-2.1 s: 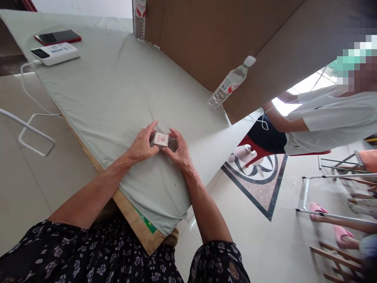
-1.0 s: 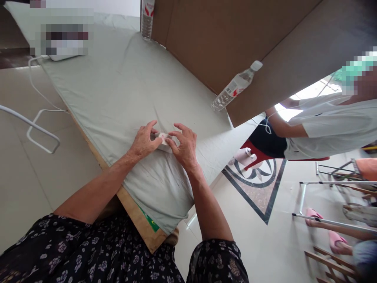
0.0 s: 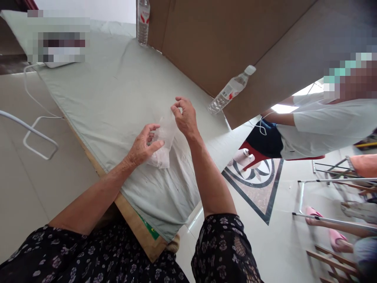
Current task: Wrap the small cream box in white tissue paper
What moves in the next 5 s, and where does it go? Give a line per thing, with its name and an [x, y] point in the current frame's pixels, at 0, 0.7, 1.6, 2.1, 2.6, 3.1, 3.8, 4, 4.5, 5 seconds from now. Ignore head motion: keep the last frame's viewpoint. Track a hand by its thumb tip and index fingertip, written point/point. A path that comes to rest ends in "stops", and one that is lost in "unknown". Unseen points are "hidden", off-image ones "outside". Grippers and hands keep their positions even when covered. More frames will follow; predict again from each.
small cream box with red logo: [159, 158] [161, 152] [161, 145] [161, 145] [161, 145] [169, 142] [202, 145] [202, 145] [202, 145] [195, 140]
white tissue paper sheet: [163, 145] [161, 145] [165, 133] [164, 135] [164, 145] stops
left hand: [163, 142]/[160, 127] [155, 133]/[160, 129] [140, 132]/[140, 134] [143, 130]/[145, 121] [151, 139]/[152, 133] [147, 163]/[153, 138] [155, 155]/[156, 134] [155, 153]/[156, 133] [152, 152]/[151, 131] [152, 156]/[151, 132]
right hand: [170, 105]/[170, 109] [167, 133]/[166, 137] [184, 131]/[182, 132] [174, 137]/[179, 129] [163, 177]/[158, 174] [172, 147]/[173, 135] [162, 155]/[165, 141] [164, 152]/[168, 139] [194, 145]/[203, 134] [190, 142]/[195, 132]

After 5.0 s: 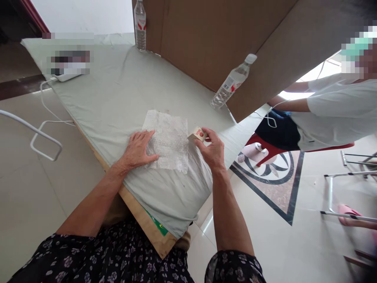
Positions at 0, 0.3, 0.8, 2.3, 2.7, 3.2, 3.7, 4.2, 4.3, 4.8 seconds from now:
small cream box with red logo: [198, 136] [165, 139] [165, 139] [166, 141] [166, 141] [166, 141] hidden hidden hidden hidden
white tissue paper sheet: [166, 141] [166, 141] [166, 141] [166, 138] [167, 130] [166, 130] [166, 130] [162, 131] [163, 131] [173, 130]
left hand: [157, 155]/[154, 132] [156, 155]/[155, 131] [156, 156]/[155, 132] [157, 157]/[158, 141] [163, 135]/[161, 136] [164, 138]/[160, 138] [156, 138]/[155, 131] [145, 137]/[137, 131] [145, 138]/[137, 133] [159, 138]/[160, 136]
right hand: [194, 139]/[198, 129] [166, 144]/[163, 130] [166, 146]/[166, 132] [171, 151]/[168, 154] [170, 135]/[171, 137] [175, 134]/[174, 133] [164, 143]/[160, 141] [163, 143]/[157, 141] [163, 143]/[157, 141] [163, 143]/[159, 137]

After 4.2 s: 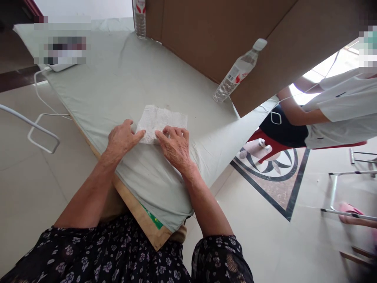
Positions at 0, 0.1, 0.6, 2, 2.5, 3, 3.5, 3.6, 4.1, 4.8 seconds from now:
white tissue paper sheet: [160, 125] [160, 125] [170, 123] [166, 123] [167, 126] [166, 126] [167, 122] [166, 125] [161, 141] [165, 137]
left hand: [143, 131]/[135, 125] [143, 132]/[135, 127] [157, 132]/[158, 130] [162, 138]/[166, 126] [162, 137]/[164, 127] [162, 137]/[166, 128] [162, 138]/[166, 129] [162, 138]/[163, 126] [163, 139]/[162, 133] [165, 140]/[163, 124]
right hand: [160, 137]/[155, 135] [160, 137]/[155, 135] [161, 138]/[156, 131] [164, 132]/[168, 119] [171, 135]/[171, 121] [165, 121]/[171, 121] [164, 122]/[168, 121] [162, 124]/[166, 124] [161, 149]/[163, 140] [172, 134]/[174, 132]

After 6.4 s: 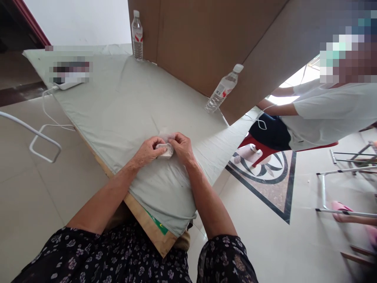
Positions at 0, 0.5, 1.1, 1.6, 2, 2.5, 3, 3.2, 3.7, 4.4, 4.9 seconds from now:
small cream box with red logo: [166, 151] [166, 152] [162, 152] [162, 152] [161, 151] [161, 151] [160, 150] [160, 150] [160, 149] [159, 149] [157, 148]
white tissue paper sheet: [166, 146] [166, 149] [164, 149] [162, 148] [161, 149] [161, 148] [160, 148] [160, 149] [160, 149] [159, 149] [157, 148]
left hand: [167, 150]/[164, 147] [167, 149]/[163, 143] [163, 146]/[163, 141] [161, 146]/[160, 134] [160, 146]/[156, 131] [160, 146]/[156, 130] [160, 144]/[157, 131] [159, 144]/[157, 131] [156, 140]/[156, 131] stops
right hand: [168, 140]/[168, 140] [162, 159]/[163, 145] [161, 149]/[164, 146] [162, 146]/[165, 139] [165, 142]/[166, 136] [162, 135]/[163, 139] [162, 137]/[164, 140] [162, 137]/[163, 140] [162, 140]/[161, 141] [165, 147]/[164, 140] [157, 154]/[155, 145]

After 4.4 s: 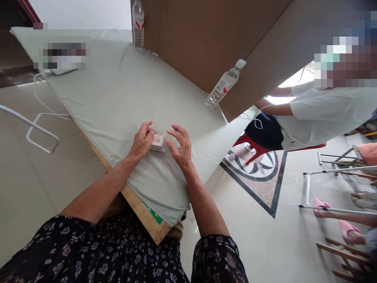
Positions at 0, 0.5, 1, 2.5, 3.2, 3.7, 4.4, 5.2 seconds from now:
white tissue paper sheet: [157, 141] [155, 140] [155, 141] [164, 138] [162, 138] [163, 136] [169, 136] [165, 131]
left hand: [152, 131]/[153, 123] [152, 133]/[153, 123] [149, 130]/[150, 122] [161, 144]/[162, 123] [162, 134]/[164, 130] [155, 130]/[159, 125] [163, 145]/[158, 140] [140, 130]/[139, 123]
right hand: [164, 140]/[162, 133] [155, 147]/[153, 137] [153, 149]/[161, 127] [171, 118]/[169, 120] [166, 129]/[170, 135] [173, 129]/[173, 133] [185, 126]/[182, 130] [191, 126]/[191, 125]

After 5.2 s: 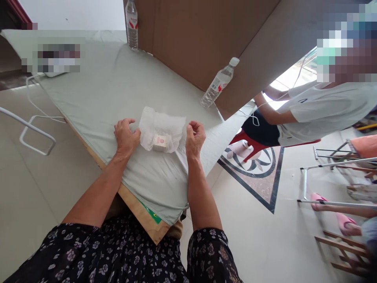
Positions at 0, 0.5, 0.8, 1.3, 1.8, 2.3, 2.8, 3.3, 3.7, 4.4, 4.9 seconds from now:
small cream box with red logo: [160, 142] [160, 142] [160, 142] [161, 141] [202, 139] [201, 139] [201, 139] [163, 137] stops
white tissue paper sheet: [162, 130] [162, 133] [161, 143] [160, 140] [160, 140] [160, 140] [160, 140] [160, 140] [160, 140] [161, 137] [162, 128]
left hand: [137, 130]/[136, 123] [154, 142]/[154, 125] [151, 150]/[152, 144] [155, 161]/[154, 137] [157, 153]/[156, 134] [156, 145]/[154, 128] [154, 154]/[154, 133] [155, 155]/[153, 131] [154, 155]/[154, 131] [149, 158]/[151, 150] [158, 135]/[156, 135]
right hand: [188, 125]/[188, 123] [171, 141]/[171, 131] [168, 169]/[163, 166] [163, 144]/[162, 132] [194, 140]/[199, 130] [165, 146]/[171, 135] [195, 138]/[205, 129] [161, 142]/[163, 130] [157, 144]/[159, 132] [166, 151]/[163, 154] [166, 133]/[167, 137]

